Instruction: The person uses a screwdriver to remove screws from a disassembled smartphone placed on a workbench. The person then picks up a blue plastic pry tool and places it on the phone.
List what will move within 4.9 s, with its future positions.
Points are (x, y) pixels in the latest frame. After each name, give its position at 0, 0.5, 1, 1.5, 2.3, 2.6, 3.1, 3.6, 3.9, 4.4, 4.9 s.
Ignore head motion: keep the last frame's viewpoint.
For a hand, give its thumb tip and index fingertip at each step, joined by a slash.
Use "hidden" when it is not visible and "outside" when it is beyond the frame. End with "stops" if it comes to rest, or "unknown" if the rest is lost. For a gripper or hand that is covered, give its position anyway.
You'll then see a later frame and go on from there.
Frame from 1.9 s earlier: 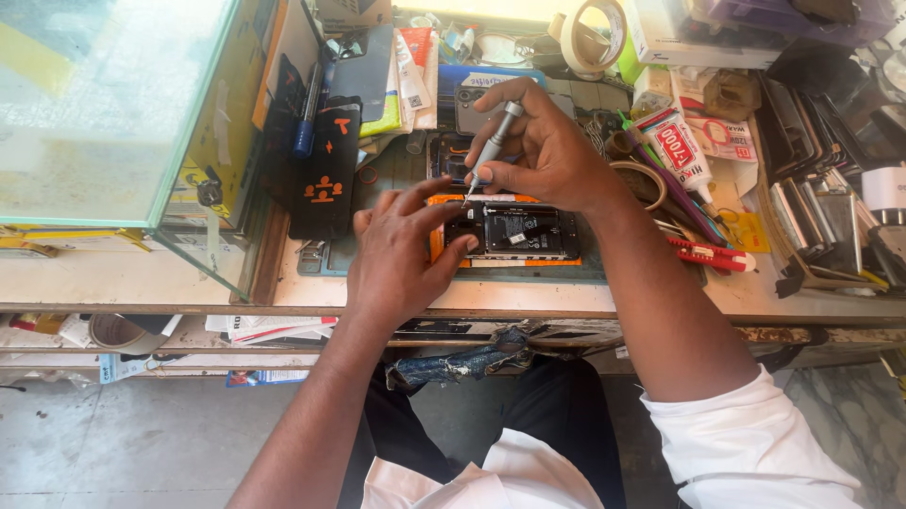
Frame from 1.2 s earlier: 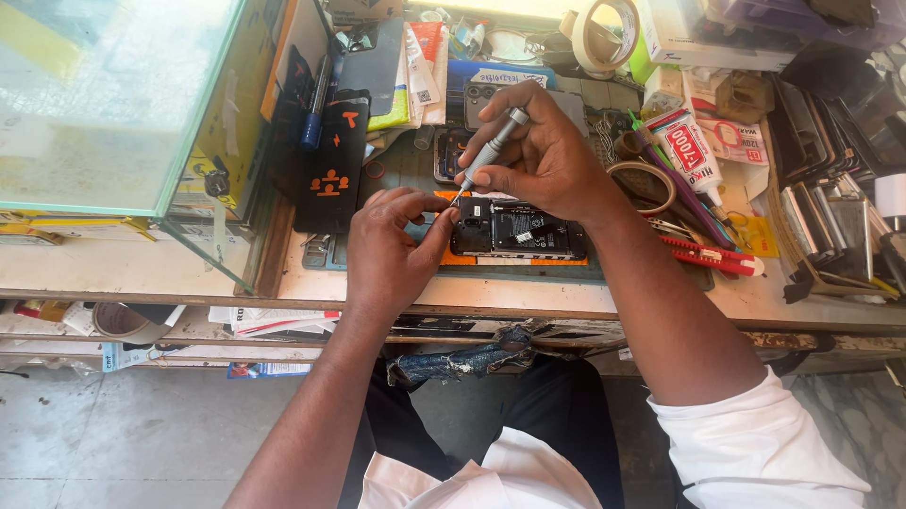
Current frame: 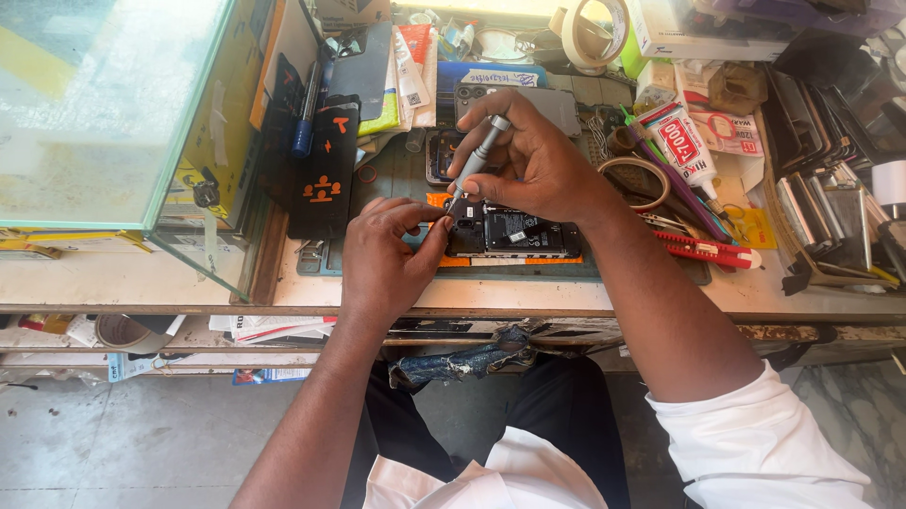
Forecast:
gray precision screwdriver: (477, 158) (479, 147) (512, 181) (494, 201) (480, 210) (480, 206) (482, 212) (487, 205) (488, 202) (576, 49) (528, 111)
left hand: (446, 221)/(441, 219) (449, 223)/(443, 203) (454, 238)/(439, 179) (459, 244)/(450, 195) stops
right hand: (469, 188)/(464, 126) (466, 173)/(464, 106) (494, 207)/(504, 146) (481, 227)/(479, 173) (487, 238)/(469, 187) (482, 231)/(465, 165) (480, 237)/(470, 181) (485, 238)/(473, 168) (485, 236)/(473, 162) (561, 64)/outside (509, 129)/(521, 60)

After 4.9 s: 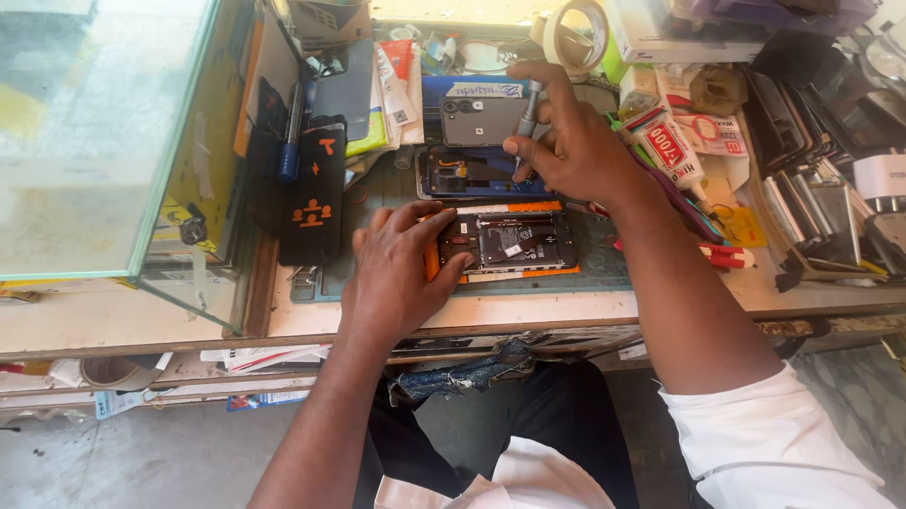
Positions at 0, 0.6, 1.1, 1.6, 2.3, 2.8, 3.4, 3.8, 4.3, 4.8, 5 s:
gray precision screwdriver: (527, 127) (521, 127) (520, 133) (513, 132) (466, 174) (463, 173) (463, 172) (462, 173) (458, 175) (476, 149) (474, 149)
left hand: (464, 260)/(450, 212) (464, 261)/(449, 211) (464, 261)/(447, 213) (464, 256)/(446, 209) (441, 236)/(434, 226) (425, 227)/(425, 224) (421, 221)/(425, 225) (426, 225)/(428, 229) (412, 219)/(429, 234) (415, 222)/(415, 207) (477, 274)/(449, 230)
right hand: (508, 146)/(517, 75) (500, 144)/(509, 75) (503, 153)/(506, 82) (491, 153)/(503, 78) (454, 206)/(450, 133) (456, 194)/(465, 135) (458, 189)/(469, 134) (456, 193)/(467, 141) (456, 194)/(464, 141) (466, 165)/(487, 108) (462, 168)/(480, 108)

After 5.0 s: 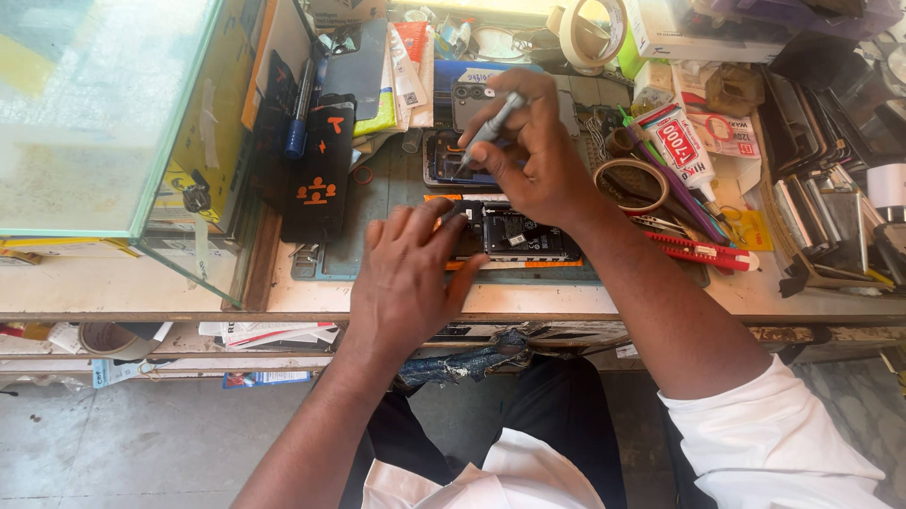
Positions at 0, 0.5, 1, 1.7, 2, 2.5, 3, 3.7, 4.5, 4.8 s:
gray precision screwdriver: (487, 131) (467, 154) (460, 160) (457, 160) (447, 162) (449, 160) (452, 159) (533, 93) (532, 120) (515, 123)
left hand: (483, 259)/(457, 213) (504, 281)/(460, 219) (506, 286)/(457, 220) (500, 280)/(456, 220) (496, 281)/(457, 223) (496, 279)/(459, 219) (499, 281)/(456, 214) (520, 300)/(466, 220) (518, 284)/(466, 213) (509, 270)/(462, 210)
right hand: (473, 151)/(497, 89) (456, 176)/(459, 114) (448, 184)/(446, 121) (449, 175)/(438, 112) (442, 185)/(428, 125) (442, 181)/(426, 122) (451, 175)/(434, 120) (512, 106)/(531, 49) (516, 132)/(514, 79) (498, 133)/(507, 73)

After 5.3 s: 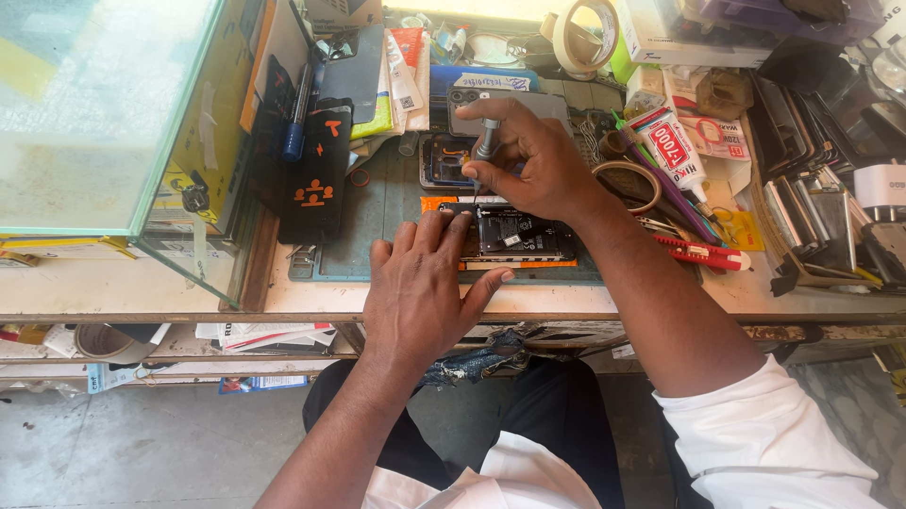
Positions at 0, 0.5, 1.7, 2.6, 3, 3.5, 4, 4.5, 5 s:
right hand: (470, 171)/(465, 112) (472, 162)/(472, 103) (466, 184)/(450, 119) (469, 162)/(466, 121) (464, 173)/(467, 130) (474, 184)/(466, 129) (467, 187)/(454, 127) stops

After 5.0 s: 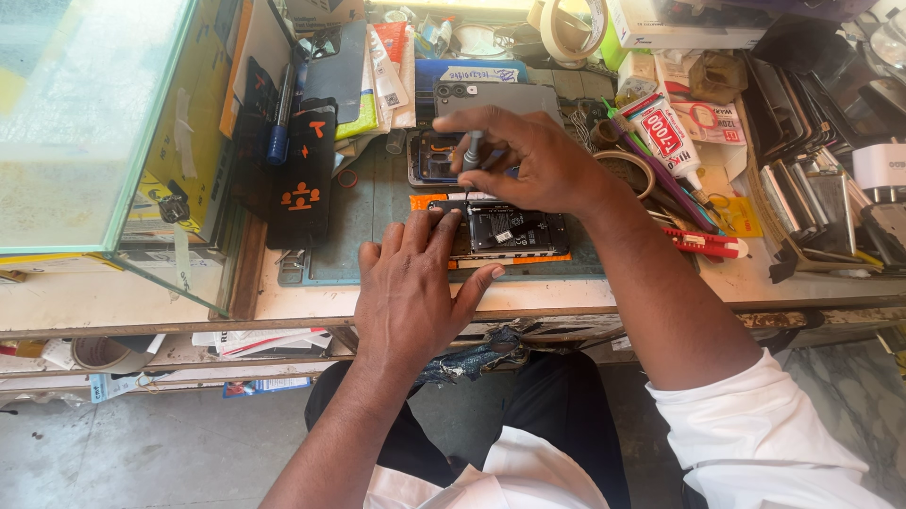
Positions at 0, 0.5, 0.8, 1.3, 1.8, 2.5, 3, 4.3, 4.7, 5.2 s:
gray precision screwdriver: (471, 156) (472, 158) (472, 158) (467, 149) (470, 149) (478, 145) (471, 156) (500, 144) (487, 182) (517, 115)
right hand: (464, 183)/(441, 119) (470, 169)/(450, 111) (470, 167)/(448, 106) (457, 175)/(439, 112) (462, 178)/(442, 114) (475, 165)/(455, 94) (457, 187)/(438, 123) (482, 156)/(459, 126) (470, 207)/(482, 193) (490, 118)/(502, 126)

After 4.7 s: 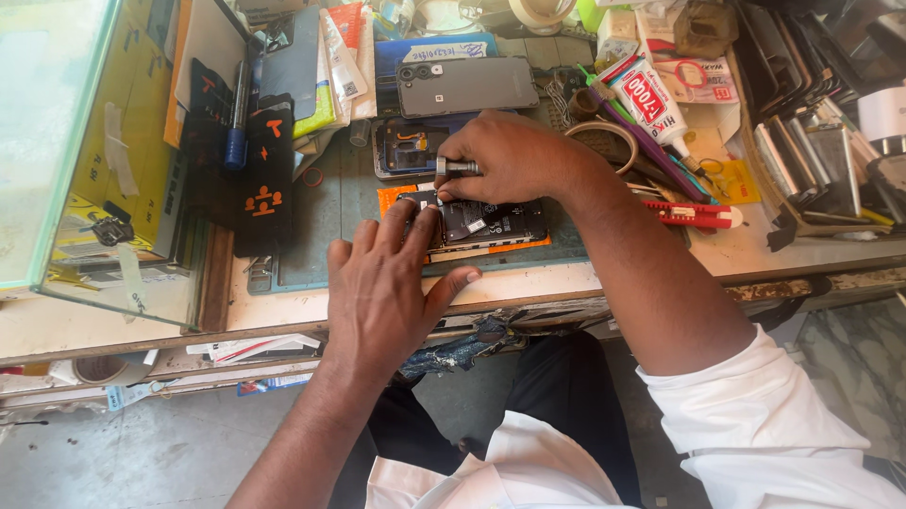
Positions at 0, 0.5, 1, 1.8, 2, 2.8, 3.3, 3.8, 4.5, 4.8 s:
gray precision screwdriver: (460, 168) (482, 96) (515, 57) (494, 99) (498, 81) (476, 108) (476, 109) (474, 109) (484, 79) (473, 86)
right hand: (444, 197)/(457, 180) (452, 102)/(470, 108) (490, 78)/(488, 44) (486, 110)/(478, 112) (487, 91)/(482, 94) (467, 119)/(462, 119) (464, 127)/(456, 124) (461, 127)/(454, 124) (459, 97)/(469, 82) (454, 109)/(467, 85)

